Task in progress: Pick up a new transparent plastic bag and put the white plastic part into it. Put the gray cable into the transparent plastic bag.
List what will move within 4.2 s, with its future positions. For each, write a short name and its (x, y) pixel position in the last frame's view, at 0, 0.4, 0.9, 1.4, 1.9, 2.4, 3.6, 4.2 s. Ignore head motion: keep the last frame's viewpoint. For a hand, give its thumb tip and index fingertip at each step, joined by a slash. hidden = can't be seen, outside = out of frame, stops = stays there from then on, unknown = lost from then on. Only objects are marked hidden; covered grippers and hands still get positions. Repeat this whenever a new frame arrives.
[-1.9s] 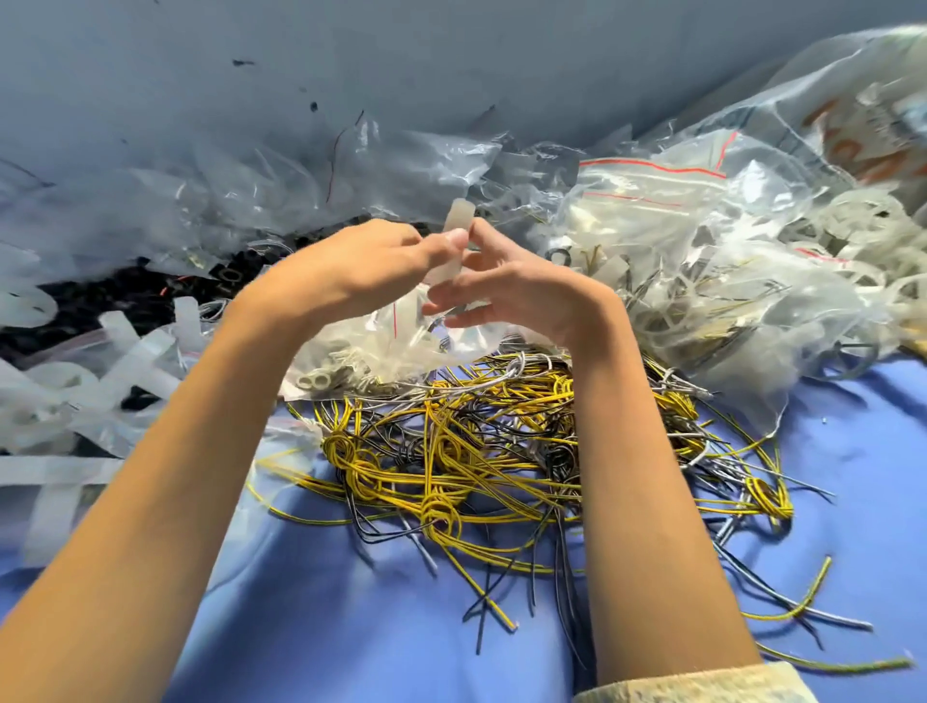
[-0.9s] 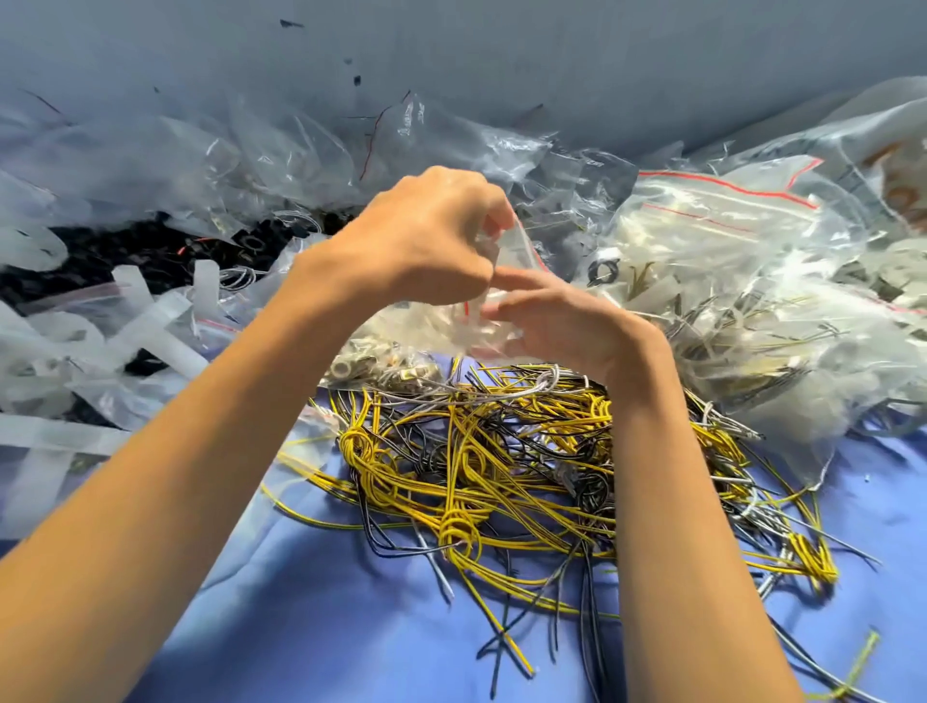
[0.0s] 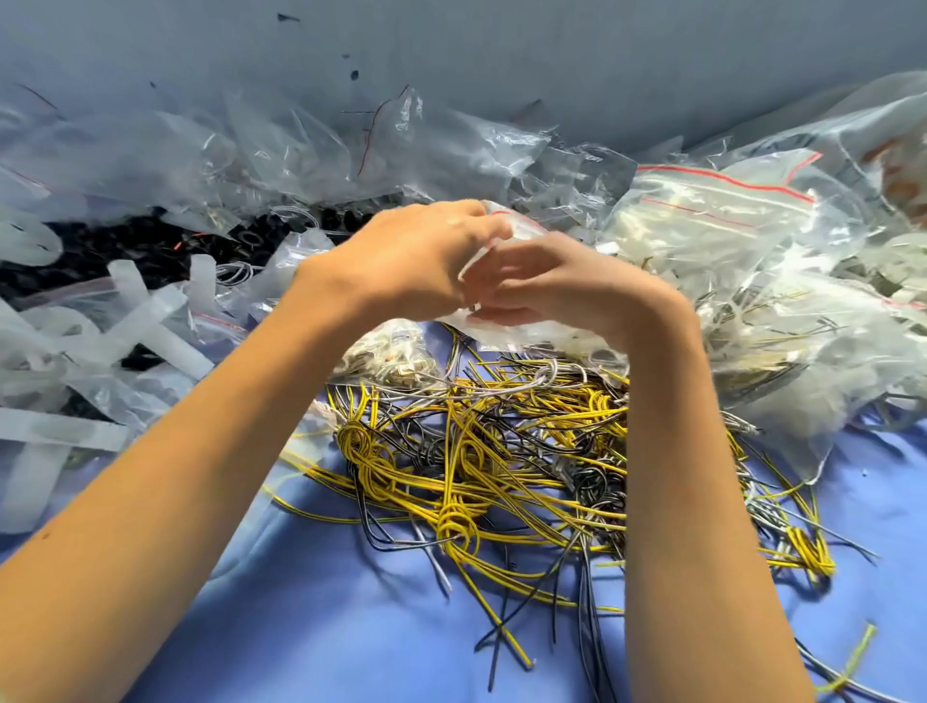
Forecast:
transparent zip bag with red seal: (507, 312) (495, 288) (496, 293) (480, 318) (471, 315) (454, 308) (494, 304) (470, 280)
white plastic part: (471, 306) (467, 303) (460, 310) (448, 319) (449, 315) (450, 314) (481, 307) (457, 301)
gray cable: (521, 377) (521, 377) (519, 388) (531, 343) (504, 304) (509, 245) (505, 253) (468, 287)
left hand: (466, 277)/(513, 222) (436, 267)/(470, 218) (472, 272)/(481, 236) (560, 280)/(534, 293) (502, 263)/(507, 282) (481, 235)/(495, 236) (492, 246)/(534, 211) (463, 234)/(459, 199)
right hand: (479, 298)/(459, 296) (536, 378)/(527, 347) (536, 377)/(521, 359) (542, 325)/(522, 295) (503, 236)/(499, 243) (475, 295)/(473, 240) (503, 262)/(502, 275) (511, 252)/(491, 264)

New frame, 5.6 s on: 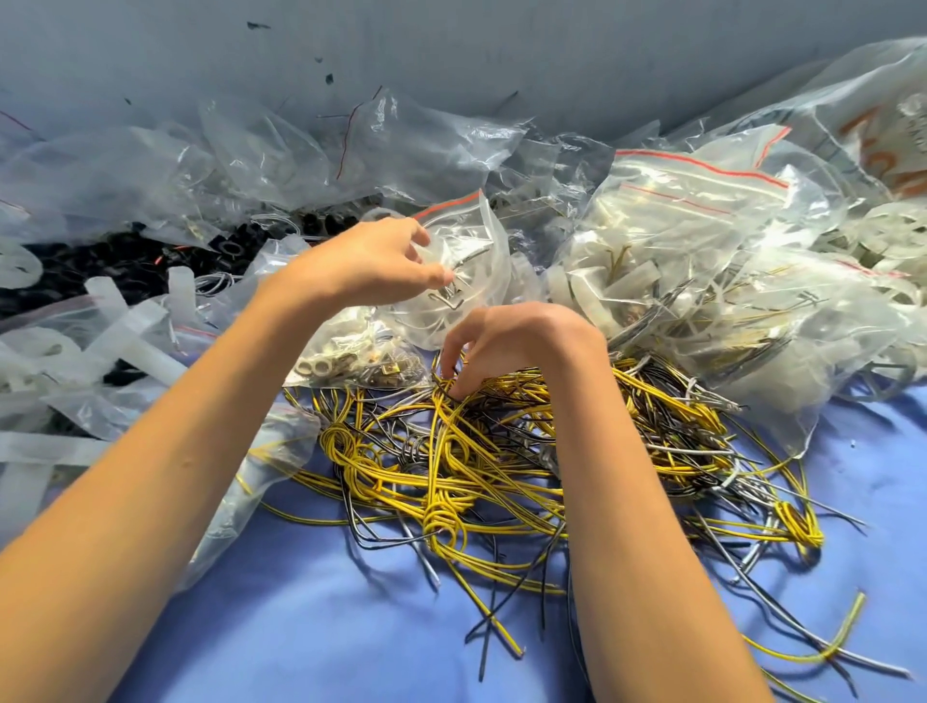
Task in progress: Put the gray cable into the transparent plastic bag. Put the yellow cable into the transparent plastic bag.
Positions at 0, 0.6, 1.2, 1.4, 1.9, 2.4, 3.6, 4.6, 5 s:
transparent zip bag with red seal: (461, 268) (458, 264) (468, 258) (472, 265) (454, 307) (454, 307) (456, 281) (430, 254) (429, 248)
white plastic part: (452, 283) (447, 292) hidden hidden hidden hidden hidden (425, 274) (424, 266)
yellow cable: (446, 406) (449, 379) (473, 337) (500, 316) (493, 244) (450, 286) (468, 248) (410, 196) (424, 188)
left hand: (460, 272)/(434, 238) (460, 267)/(447, 227) (466, 324)/(465, 330) (487, 288)/(475, 299) (483, 184)/(481, 291) (466, 262)/(453, 275) (459, 243)/(460, 268) (370, 171)/(393, 204) (398, 185)/(415, 205)
right hand: (445, 389)/(434, 373) (455, 352)/(464, 347) (480, 315)/(475, 331) (499, 290)/(493, 298) (499, 206)/(496, 220) (449, 251)/(445, 267) (441, 299)/(436, 319) (457, 414)/(434, 367) (454, 273)/(435, 308)

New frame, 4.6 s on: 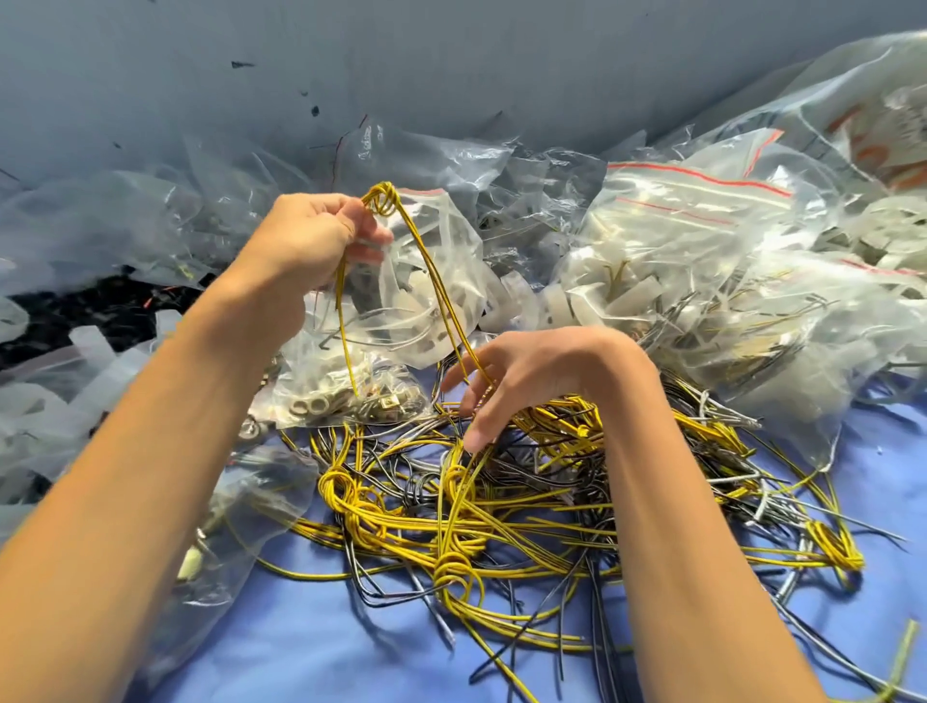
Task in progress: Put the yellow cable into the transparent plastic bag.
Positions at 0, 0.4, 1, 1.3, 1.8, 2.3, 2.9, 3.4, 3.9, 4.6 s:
transparent zip bag with red seal: (423, 283) (421, 277) (426, 285) (444, 288) (419, 285) (430, 291) (435, 284) (449, 299) (473, 291) (464, 263)
white plastic part: (420, 302) (418, 294) (419, 301) (420, 305) (421, 311) (428, 320) (422, 323) (430, 337) stops
yellow cable: (398, 225) (412, 217) (398, 234) (431, 256) (432, 251) (446, 251) (447, 243) (449, 281) hidden hidden
left hand: (357, 201)/(382, 233) (386, 213)/(405, 233) (443, 223)/(448, 235) (453, 249)/(467, 252) (427, 239)/(432, 197) (398, 250)/(449, 196) (412, 221)/(464, 179) (438, 254)/(494, 214) (455, 303)/(505, 219) (442, 258)/(448, 213)
right hand: (461, 446)/(434, 396) (449, 301)/(431, 337) (389, 313)/(410, 285) (389, 301)/(376, 302) (429, 324)/(416, 338) (426, 243)/(468, 280) (473, 254)/(442, 258) (459, 270)/(446, 284) (448, 321)/(456, 252) (436, 295)/(437, 313)

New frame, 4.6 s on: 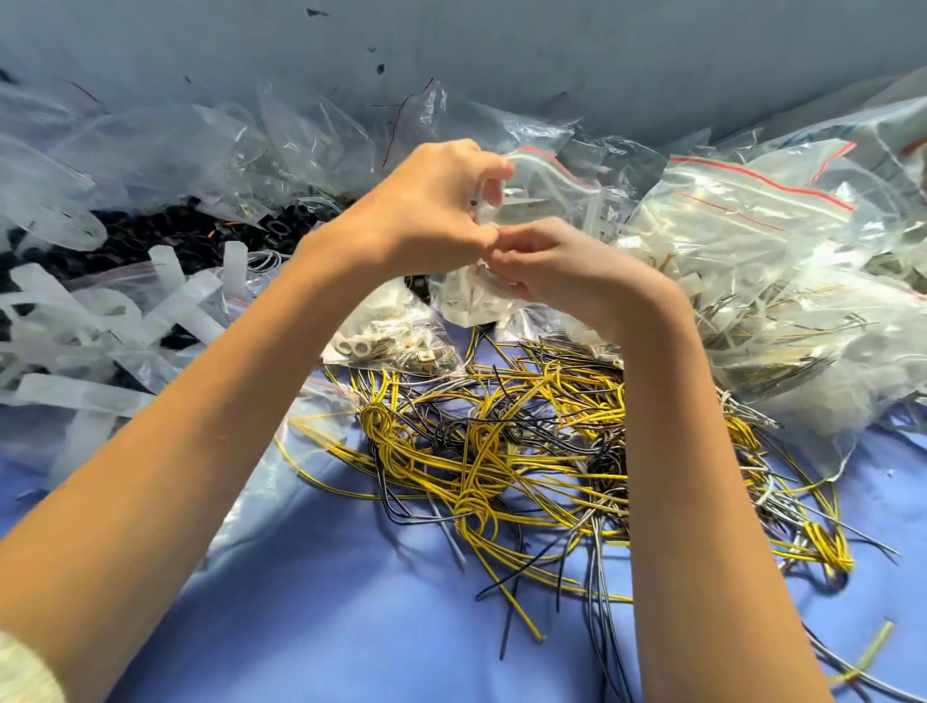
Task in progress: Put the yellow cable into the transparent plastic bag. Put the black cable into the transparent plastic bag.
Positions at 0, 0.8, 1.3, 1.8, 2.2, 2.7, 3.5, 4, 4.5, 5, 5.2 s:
transparent zip bag with red seal: (521, 232) (531, 226) (523, 261) (535, 260) (509, 285) (516, 274) (503, 286) (519, 300) stops
yellow cable: hidden hidden hidden hidden (493, 292) (505, 280) (482, 284) (466, 286) stops
black cable: hidden hidden hidden hidden (448, 424) (448, 429) (493, 273) (509, 252) (514, 265) (495, 234) (511, 233)
left hand: (500, 226)/(509, 184) (500, 240)/(518, 195) (519, 269)/(532, 224) (526, 262)/(544, 221) (489, 238)/(536, 208) (457, 243)/(494, 214) (493, 217)/(485, 244) (525, 153)/(520, 209) (523, 228)/(526, 239) (501, 165)/(507, 197) (515, 156)/(528, 184)
right hand: (487, 260)/(483, 279) (471, 297)/(459, 289) (497, 279)/(501, 296) (498, 306)/(509, 325) (492, 278)/(505, 283) (445, 432)/(418, 413) (488, 264)/(484, 265) (500, 242)/(496, 243) (515, 238)/(485, 246) (510, 314)/(503, 310) (505, 298)/(494, 288)

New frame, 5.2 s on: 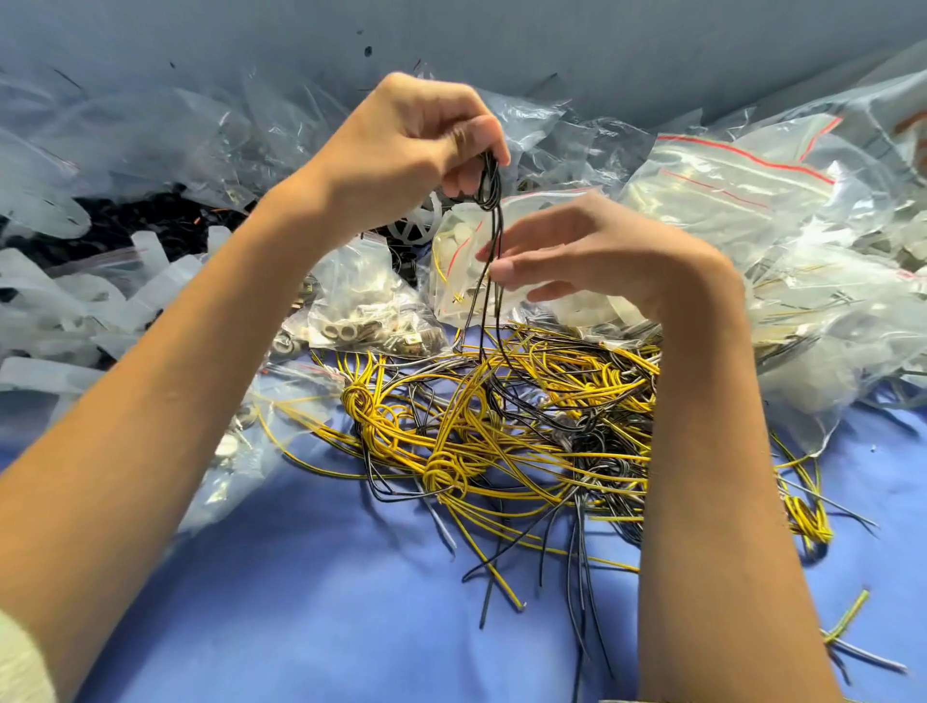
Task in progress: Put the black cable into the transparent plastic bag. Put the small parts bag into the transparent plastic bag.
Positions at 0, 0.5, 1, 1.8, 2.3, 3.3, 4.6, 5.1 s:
transparent zip bag with red seal: (495, 264) (495, 264) (495, 264) (495, 264) (495, 264) (502, 264) (490, 292) (506, 285)
yellow cable: (446, 268) (446, 268) (446, 268) (446, 268) (446, 268) (490, 245) (446, 291) (447, 287)
black cable: (491, 210) (480, 200) (495, 203) (522, 178) (508, 210) (517, 262) (506, 309) (510, 279)
left hand: (494, 132)/(507, 160) (459, 190)/(484, 212) (498, 242)/(518, 212) (531, 195)/(518, 181) (523, 237)/(527, 215) (459, 239)/(527, 187) (481, 218)/(485, 205) (390, 330)/(395, 284)
right hand: (487, 277)/(477, 268) (535, 189)/(517, 212) (534, 225)/(500, 241) (534, 200)/(497, 193) (526, 212)/(513, 228) (531, 286)/(530, 281) (509, 281)/(504, 292) (547, 233)/(537, 267)

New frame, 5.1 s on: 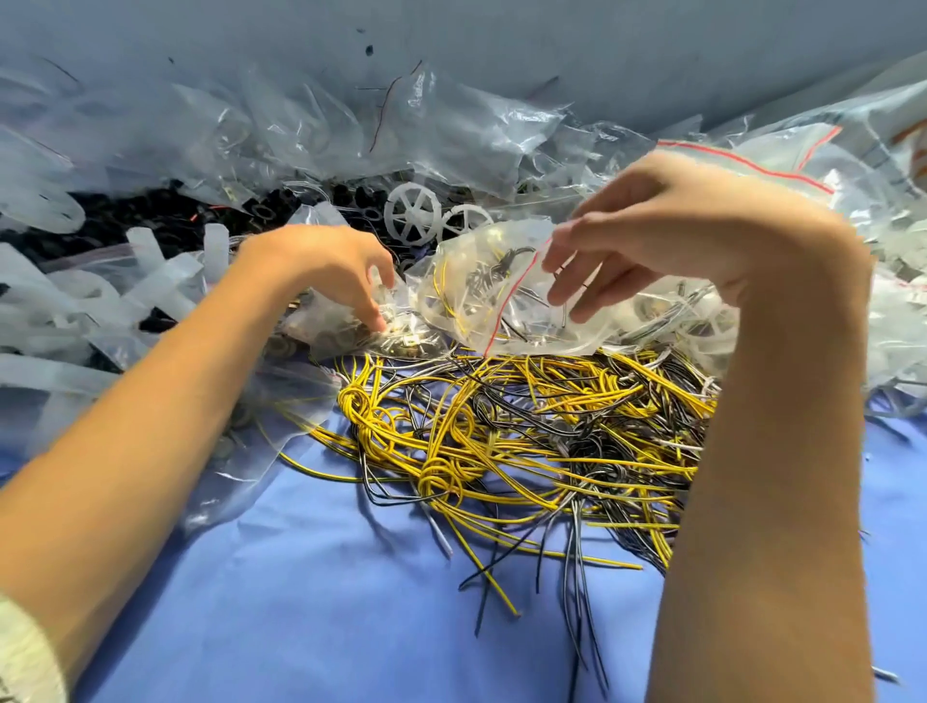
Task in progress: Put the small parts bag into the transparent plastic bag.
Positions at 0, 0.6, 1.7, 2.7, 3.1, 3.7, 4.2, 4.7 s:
transparent zip bag with red seal: (507, 290) (546, 323) (546, 323) (546, 323) (546, 323) (546, 323) (551, 335) (513, 284)
yellow cable: (446, 290) (461, 305) stops
black cable: (510, 283) hidden hidden (523, 316) (523, 316) hidden hidden hidden
small clear bag of parts: (355, 312) (381, 273) (475, 281) (546, 166) (524, 121) (604, 200) (614, 206) (568, 218)
left hand: (388, 332)/(394, 285) (435, 233)/(407, 233) (481, 277)/(483, 228) (461, 187)/(440, 216) (506, 220)/(493, 210) (571, 280)/(520, 268) (520, 317)/(551, 314) (525, 238)/(575, 212)
right hand: (548, 238)/(537, 271) (464, 246)/(477, 272) (502, 226)/(467, 186) (578, 203)/(566, 191) (496, 170)/(507, 166) (566, 236)/(564, 250) (587, 299)/(577, 297) (498, 283)/(525, 303)

